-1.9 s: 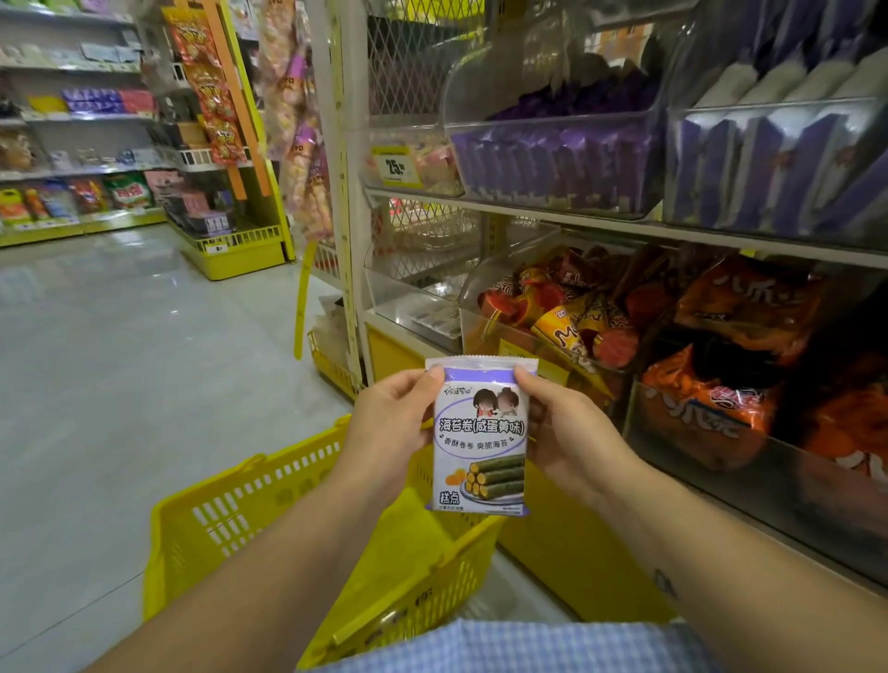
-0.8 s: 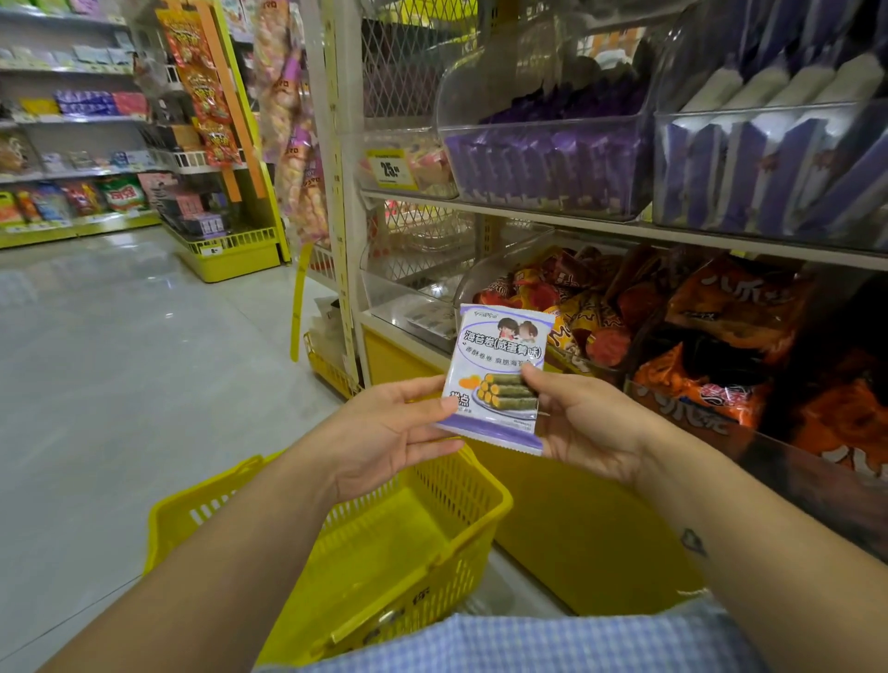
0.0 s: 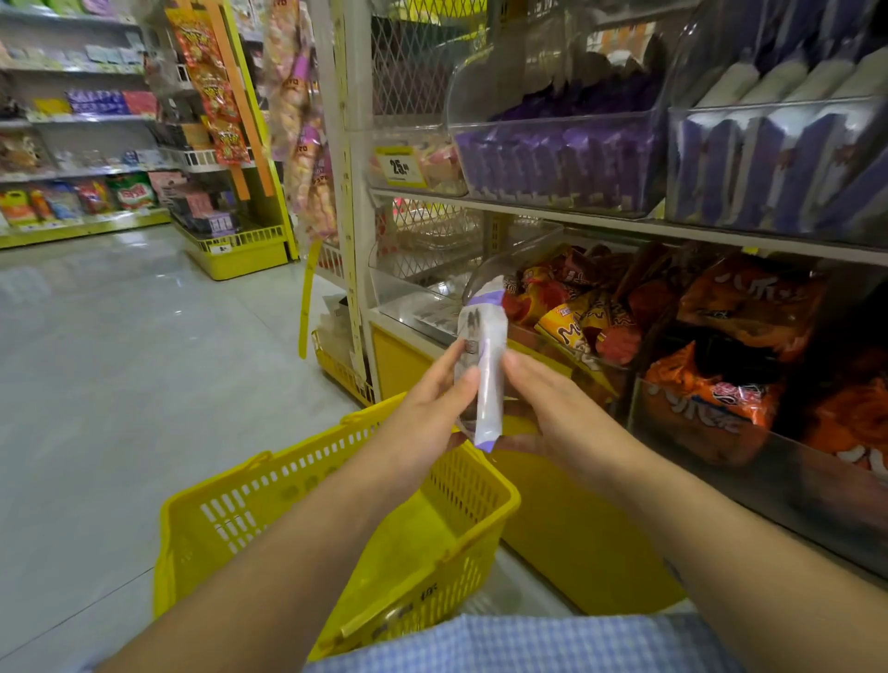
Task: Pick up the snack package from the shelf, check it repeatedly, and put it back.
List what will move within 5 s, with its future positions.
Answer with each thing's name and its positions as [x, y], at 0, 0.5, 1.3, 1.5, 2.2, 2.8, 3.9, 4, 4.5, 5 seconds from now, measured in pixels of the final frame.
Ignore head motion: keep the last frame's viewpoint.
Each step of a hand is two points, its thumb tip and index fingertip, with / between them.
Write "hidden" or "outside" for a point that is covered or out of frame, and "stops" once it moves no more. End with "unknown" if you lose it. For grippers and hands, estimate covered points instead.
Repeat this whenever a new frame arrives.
white and purple seaweed roll packet: [484, 364] [491, 393] [433, 343] [434, 348] [486, 370] [476, 387] [496, 353] [500, 339] outside outside
left hand: [478, 368]/[474, 331] [456, 381]/[485, 381] [406, 350]/[411, 322] [405, 350]/[414, 329] [457, 371]/[461, 339] [487, 419]/[484, 349] [488, 397]/[476, 320] [484, 377]/[467, 298] outside outside
right hand: [495, 359]/[471, 347] [491, 409]/[492, 383] [501, 395]/[508, 369] [508, 375]/[509, 367] [510, 359]/[481, 363] [486, 394]/[465, 367] [519, 354]/[490, 332] [525, 343]/[525, 297] [794, 111]/[768, 31] outside

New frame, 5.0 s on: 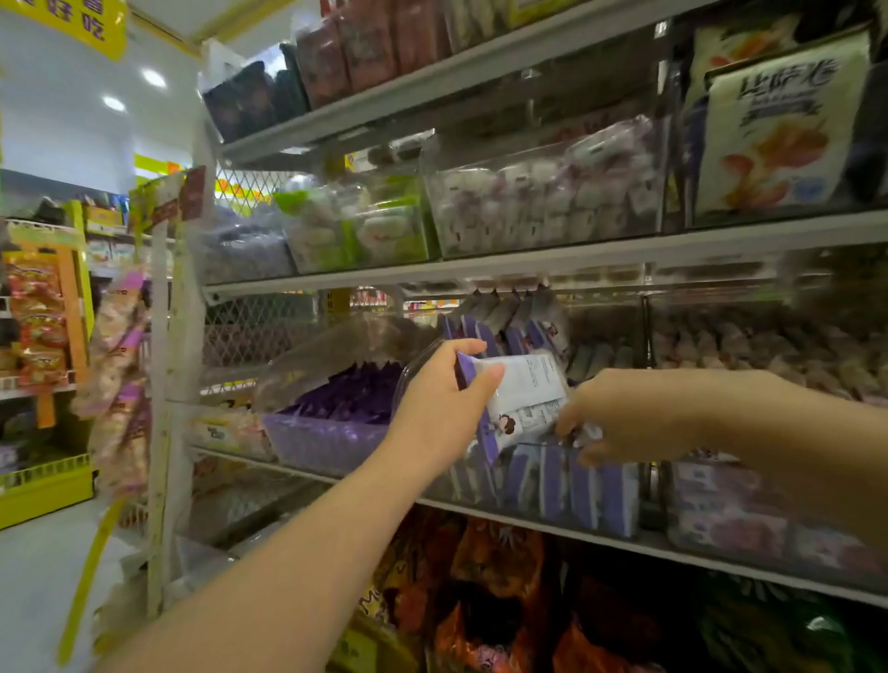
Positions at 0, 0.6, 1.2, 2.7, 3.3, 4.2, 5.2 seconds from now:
white and purple seaweed roll packet: [516, 400] [504, 383] [499, 391] [505, 372] [519, 417] [516, 455] [522, 458]
white and purple seaweed roll packet: [554, 480] [554, 480] [554, 480] [554, 480] [554, 480] [554, 480] [540, 381]
left hand: [497, 361]/[492, 344] [470, 349]/[469, 346] [470, 351]/[467, 352] [509, 334]/[495, 344] [540, 387]/[522, 372] [526, 422]/[539, 421] [519, 416]/[544, 416]
right hand: [569, 459]/[557, 448] [551, 462]/[551, 438] [552, 462]/[539, 430] [514, 431]/[515, 434] [553, 441]/[528, 450] [534, 461]/[539, 464] [537, 332]/[539, 350]

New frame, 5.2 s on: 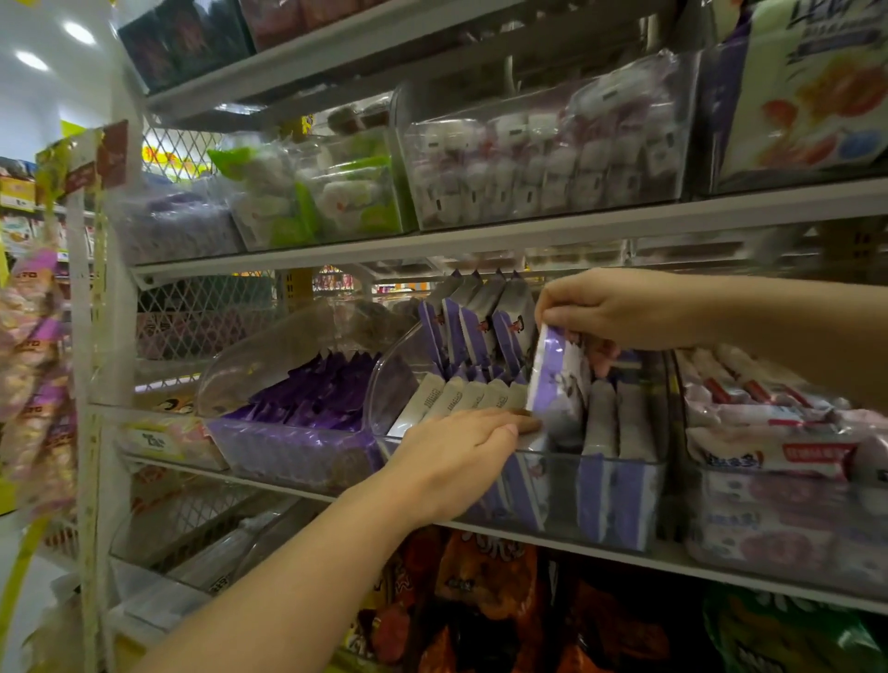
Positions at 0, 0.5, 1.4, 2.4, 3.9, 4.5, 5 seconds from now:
white and purple seaweed roll packet: [559, 380] [537, 322] outside outside outside outside outside
left hand: [516, 416]/[541, 413] [461, 335]/[512, 397] outside outside outside outside outside
right hand: [536, 317]/[537, 338] [581, 240]/[570, 270] outside outside outside outside outside

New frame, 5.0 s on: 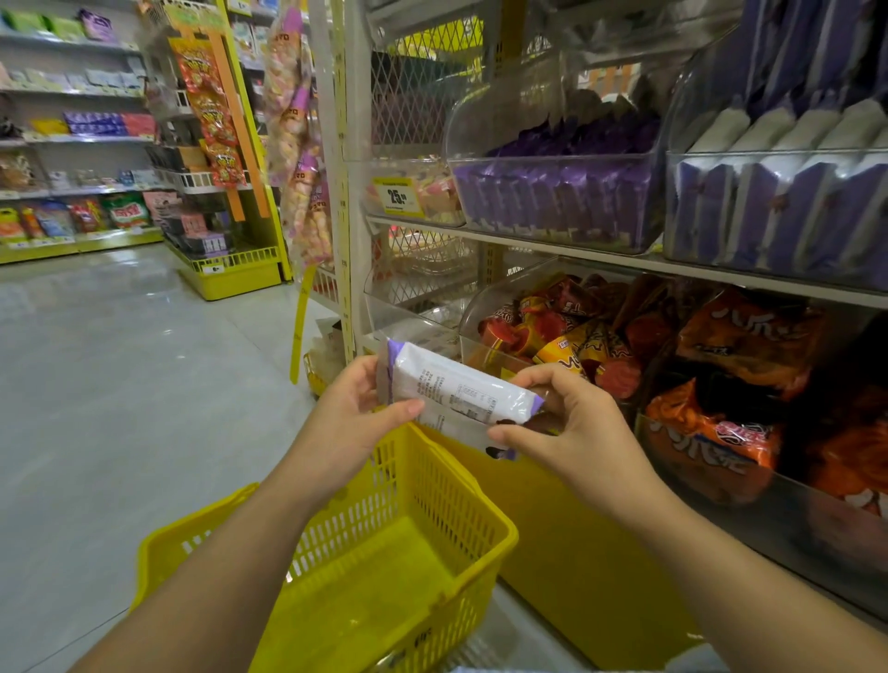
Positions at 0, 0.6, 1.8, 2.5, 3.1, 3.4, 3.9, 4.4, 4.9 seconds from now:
white and purple seaweed roll packet: [459, 397] [461, 408] [463, 386] [465, 388] [612, 297] outside outside outside outside
left hand: [419, 405]/[411, 365] [433, 385]/[418, 340] [470, 431]/[431, 352] [426, 365]/[445, 374] [600, 332]/[561, 249] outside outside outside outside
right hand: [488, 437]/[505, 394] [497, 421]/[485, 412] [480, 428]/[460, 383] [495, 436]/[461, 393] [608, 385]/[678, 221] outside outside outside outside

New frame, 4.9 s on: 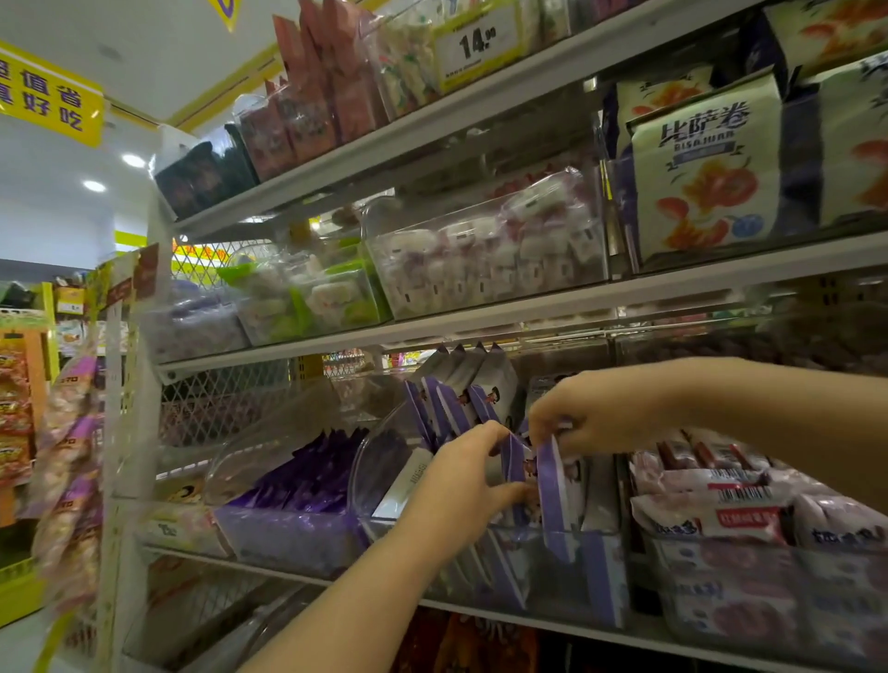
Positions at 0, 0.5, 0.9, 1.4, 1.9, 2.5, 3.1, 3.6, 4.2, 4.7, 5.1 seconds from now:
white and purple seaweed roll packet: [516, 493] [542, 546] [542, 546] [542, 546] hidden hidden hidden hidden hidden hidden hidden
white and purple seaweed roll packet: [558, 493] [547, 417] [424, 463] outside outside outside outside outside outside outside outside
left hand: [535, 481]/[527, 443] [526, 485]/[527, 514] [385, 423]/[435, 464] outside outside outside outside outside outside outside outside
right hand: [543, 455]/[529, 461] [540, 339]/[528, 353] [461, 383]/[443, 375] outside/[273, 656] outside outside outside outside outside outside outside

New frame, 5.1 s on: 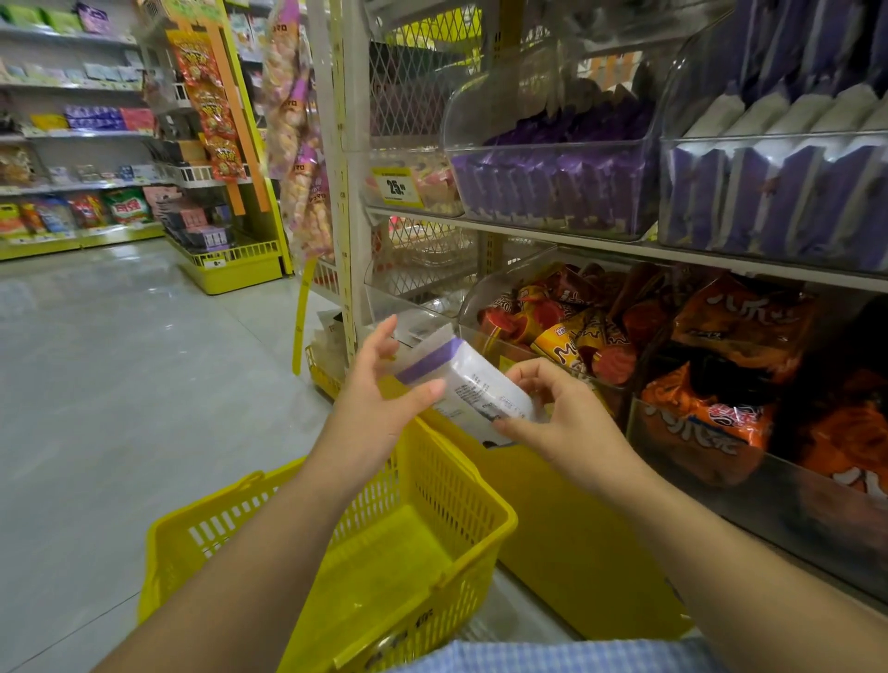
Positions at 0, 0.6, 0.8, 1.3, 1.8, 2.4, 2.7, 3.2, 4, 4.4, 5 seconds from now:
white and purple seaweed roll packet: [465, 384] [455, 380] [465, 375] [490, 375] [479, 379] [432, 378] [430, 380] [437, 359] [470, 368] [738, 145] outside
left hand: [448, 377]/[400, 311] [410, 371]/[414, 344] [421, 372]/[420, 343] [415, 359]/[421, 344] [407, 377]/[413, 382] [441, 393]/[450, 365] [438, 413]/[447, 374] [416, 370]/[420, 339] [472, 369]/[491, 356] [724, 138]/[753, 132] outside
right hand: [493, 423]/[499, 387] [519, 366]/[512, 348] [536, 350]/[531, 358] [567, 337]/[553, 351] [549, 358]/[531, 383] [486, 392]/[485, 408] [485, 391]/[479, 403] [502, 370]/[496, 391] [492, 407]/[490, 398] [771, 223]/[739, 102] outside

